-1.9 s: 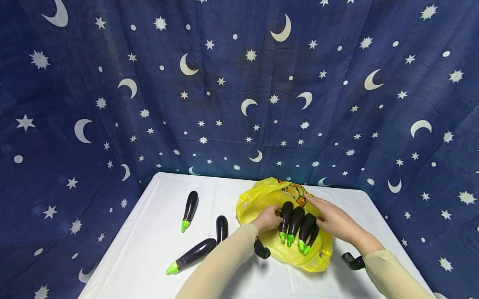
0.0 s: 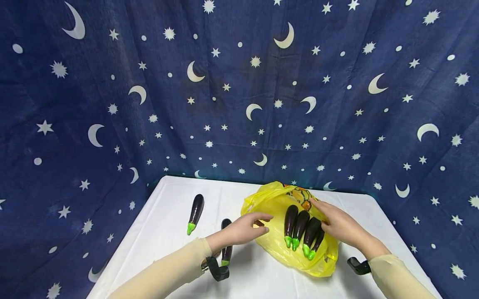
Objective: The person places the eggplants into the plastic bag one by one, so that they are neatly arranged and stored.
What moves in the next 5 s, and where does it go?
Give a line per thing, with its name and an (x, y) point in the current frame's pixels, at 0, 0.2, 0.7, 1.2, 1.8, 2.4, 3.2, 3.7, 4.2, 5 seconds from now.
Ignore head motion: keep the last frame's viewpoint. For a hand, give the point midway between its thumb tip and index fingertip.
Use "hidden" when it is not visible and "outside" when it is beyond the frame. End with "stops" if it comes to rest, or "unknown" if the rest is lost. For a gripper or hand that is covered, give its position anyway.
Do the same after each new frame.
left hand: (273, 225) (264, 223) (244, 212) (223, 202) (201, 196) (194, 198) (198, 204) stops

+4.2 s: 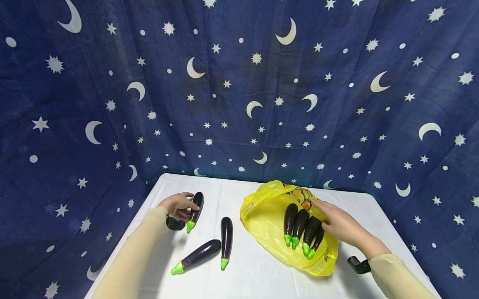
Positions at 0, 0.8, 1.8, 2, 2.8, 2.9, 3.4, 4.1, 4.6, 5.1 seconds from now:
purple eggplant with green stem: (195, 211) (195, 210) (197, 198) (199, 198) (213, 205) (216, 207) (232, 221) (254, 235) (265, 235) (275, 229)
left hand: (196, 204) (196, 204) (196, 191) (198, 190) (215, 196) (218, 198) (237, 213) (260, 227) (270, 227) (279, 220)

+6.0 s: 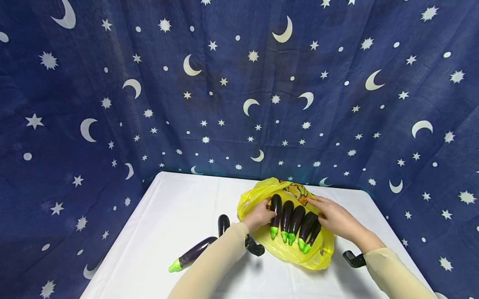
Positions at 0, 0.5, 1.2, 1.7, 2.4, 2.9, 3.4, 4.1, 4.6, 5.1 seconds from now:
left hand: (277, 207) (277, 208) (276, 209) (278, 208) (290, 219) (262, 206) (233, 204) (206, 219) (199, 228) (198, 243)

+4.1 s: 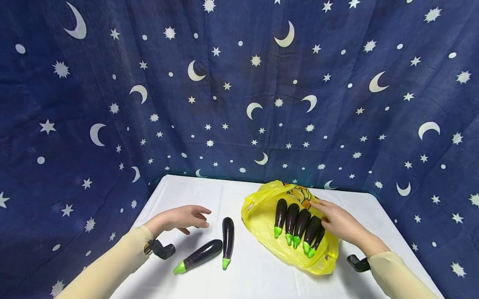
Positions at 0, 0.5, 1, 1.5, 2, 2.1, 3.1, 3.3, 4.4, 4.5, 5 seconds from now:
purple eggplant with green stem: (201, 256) (201, 256) (201, 256) (201, 256) (200, 256) (200, 256) (200, 256) (199, 255) (198, 244) (198, 244) (203, 240)
left hand: (210, 222) (204, 230) (202, 245) (202, 252) (202, 254) (201, 255) (200, 255) (200, 254) (199, 242) (199, 241) (205, 236)

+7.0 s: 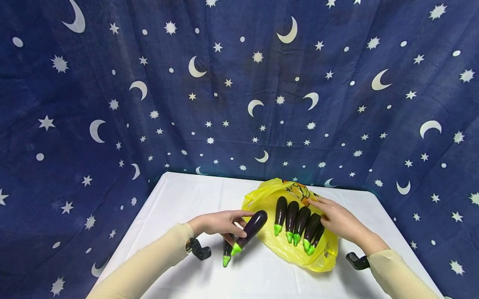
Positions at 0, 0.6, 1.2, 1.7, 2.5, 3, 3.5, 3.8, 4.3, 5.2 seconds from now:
purple eggplant with green stem: (250, 231) (257, 231) (265, 226) (271, 218) (272, 210) stops
left hand: (252, 227) (260, 227) (267, 222) (273, 213) (273, 205) (272, 203) (270, 203) (271, 204) (272, 205) (276, 214)

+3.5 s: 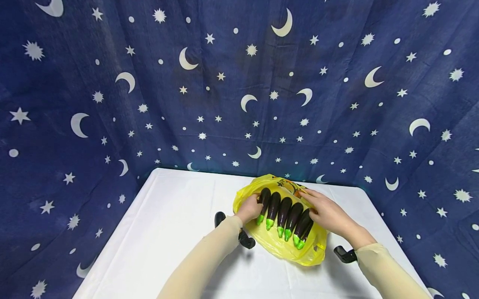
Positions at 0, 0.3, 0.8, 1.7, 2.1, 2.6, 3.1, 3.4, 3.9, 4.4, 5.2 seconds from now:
purple eggplant with green stem: (219, 219) (219, 219) (219, 219) (219, 219) (219, 219) (219, 219) (219, 219) (219, 219) (220, 237) (221, 236) (210, 231)
left hand: (263, 200) (264, 201) (265, 202) (268, 211) (263, 216) (242, 215) (226, 216) (223, 222) (224, 228) (224, 232) (214, 226)

